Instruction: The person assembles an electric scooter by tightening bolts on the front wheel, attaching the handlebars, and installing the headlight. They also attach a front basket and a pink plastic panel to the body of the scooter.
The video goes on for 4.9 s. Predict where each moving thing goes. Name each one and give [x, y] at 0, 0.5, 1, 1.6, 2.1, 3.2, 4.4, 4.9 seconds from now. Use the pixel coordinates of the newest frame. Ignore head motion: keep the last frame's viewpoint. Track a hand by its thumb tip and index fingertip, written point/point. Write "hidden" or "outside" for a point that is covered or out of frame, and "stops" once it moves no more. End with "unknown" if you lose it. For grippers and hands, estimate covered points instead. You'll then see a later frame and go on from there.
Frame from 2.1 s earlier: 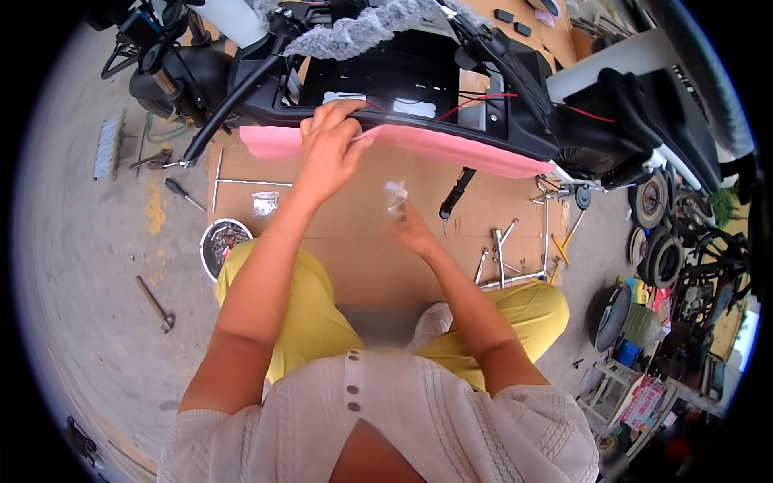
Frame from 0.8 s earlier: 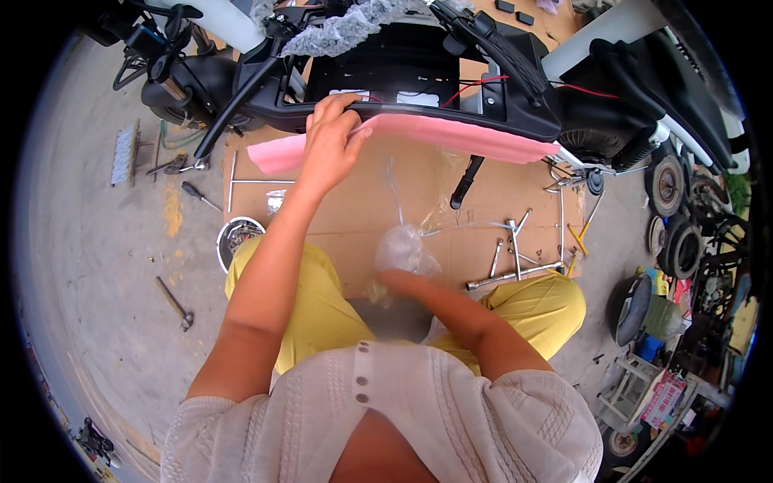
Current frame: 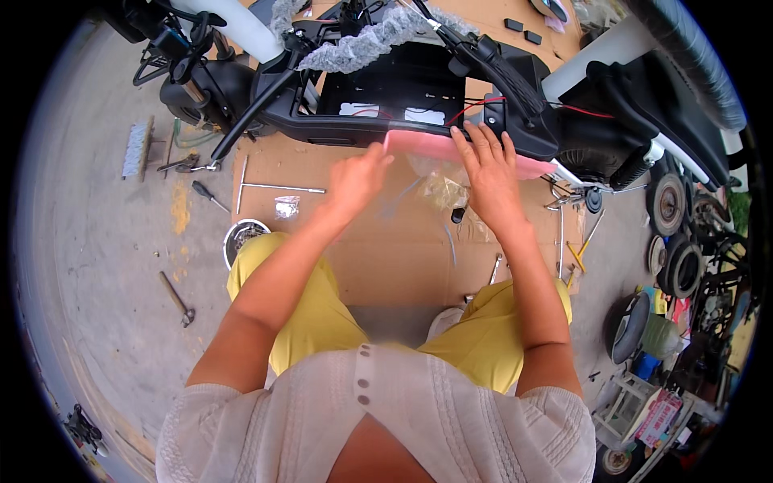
left hand: [390, 156]/[377, 160] [398, 114]/[380, 108] [465, 121]/[448, 128] [386, 120]/[384, 122] [376, 119]/[383, 120] [365, 143]/[384, 132] unknown
right hand: [481, 170]/[460, 130] [474, 170]/[457, 129] [465, 171]/[454, 127] [465, 168]/[453, 125] [467, 165]/[452, 126] [473, 165]/[454, 124] [486, 169]/[462, 122] [480, 169]/[461, 124]

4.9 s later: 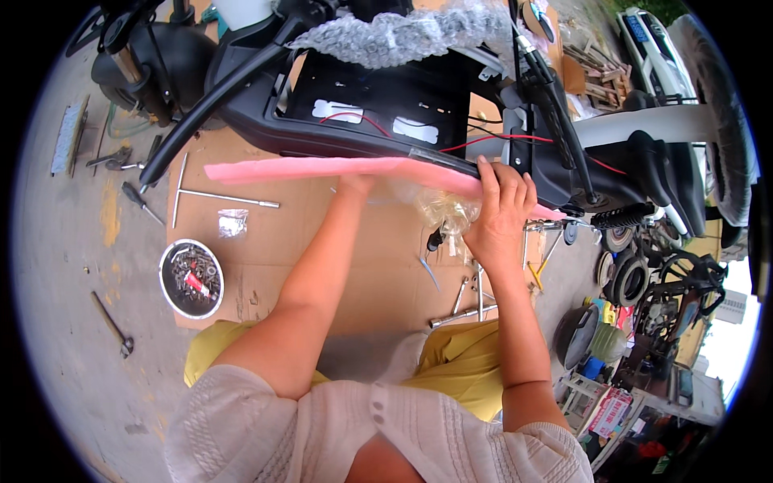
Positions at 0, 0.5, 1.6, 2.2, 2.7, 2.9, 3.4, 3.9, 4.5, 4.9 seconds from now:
pink foam sheet: [393, 168] [393, 168] [393, 168] [396, 157] [413, 157] [430, 165] [377, 148] [407, 159] [412, 147] [421, 156]
crumpled clear plastic wrap with tape: [440, 206] [437, 209] [437, 208] [404, 237] [428, 237] [438, 236] [402, 272] [401, 263] [405, 259] [411, 251]
right hand: [485, 209]/[482, 158] [486, 204]/[481, 160] [487, 206]/[484, 159] [444, 271]/[422, 238] [484, 240]/[508, 198] [487, 244]/[511, 201] [451, 310]/[435, 264] [424, 302]/[459, 243] [459, 289]/[484, 246] [463, 329]/[484, 293]

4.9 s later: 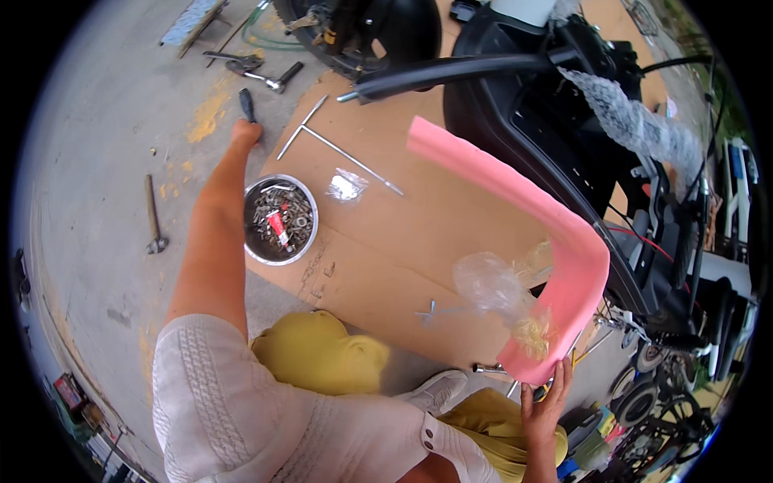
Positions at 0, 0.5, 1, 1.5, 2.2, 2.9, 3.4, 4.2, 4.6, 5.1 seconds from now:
pink foam sheet: [562, 217] [574, 232] [588, 245] [577, 238] [569, 227] [514, 260] [446, 228] [476, 259] stops
black-handled screwdriver: [249, 111] [276, 132] [542, 367] [610, 334] [602, 315] [588, 314] [586, 330] [551, 336] [534, 333] [523, 340]
small pink foam scrap with clear tape: hidden hidden hidden hidden hidden [596, 234] [596, 234] [608, 198] [587, 183] [583, 174]
left hand: [254, 126]/[252, 131] [246, 164]/[246, 158] [501, 343]/[503, 332] [545, 220]/[575, 202] [556, 228]/[554, 207] [500, 278]/[504, 272] [438, 216]/[439, 207] [602, 192]/[590, 180] [583, 174]/[572, 167] [576, 167]/[569, 164]
right hand: [524, 387]/[560, 362] [538, 409]/[559, 384] [524, 371]/[543, 334] [587, 333]/[597, 316] [582, 314]/[598, 287] [565, 319]/[580, 289] [570, 334]/[578, 312] [545, 340]/[547, 330] [528, 338]/[531, 323] [515, 341]/[520, 326]

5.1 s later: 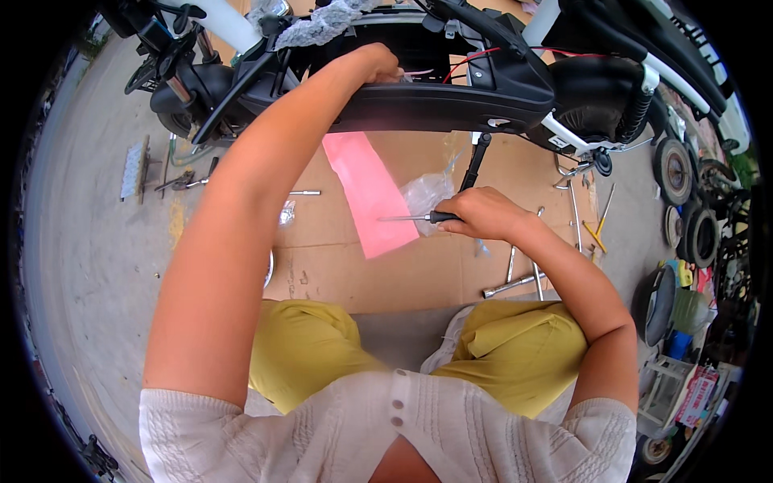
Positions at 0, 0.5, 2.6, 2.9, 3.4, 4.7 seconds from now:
black-handled screwdriver: [428, 217] [424, 229] [424, 82] [425, 76] [431, 70] [431, 71]
small pink foam scrap with clear tape: [412, 74] [411, 79] [394, 108] hidden hidden hidden
left hand: [402, 74]/[397, 78] [398, 70]/[395, 76] [386, 118]/[376, 104] [368, 179]/[370, 169] [383, 214]/[382, 211] [371, 173]/[373, 161]
right hand: [446, 229]/[445, 216] [442, 238]/[442, 226] [429, 95]/[443, 90] [428, 95]/[441, 88] [430, 91]/[443, 84] [428, 88]/[442, 86]

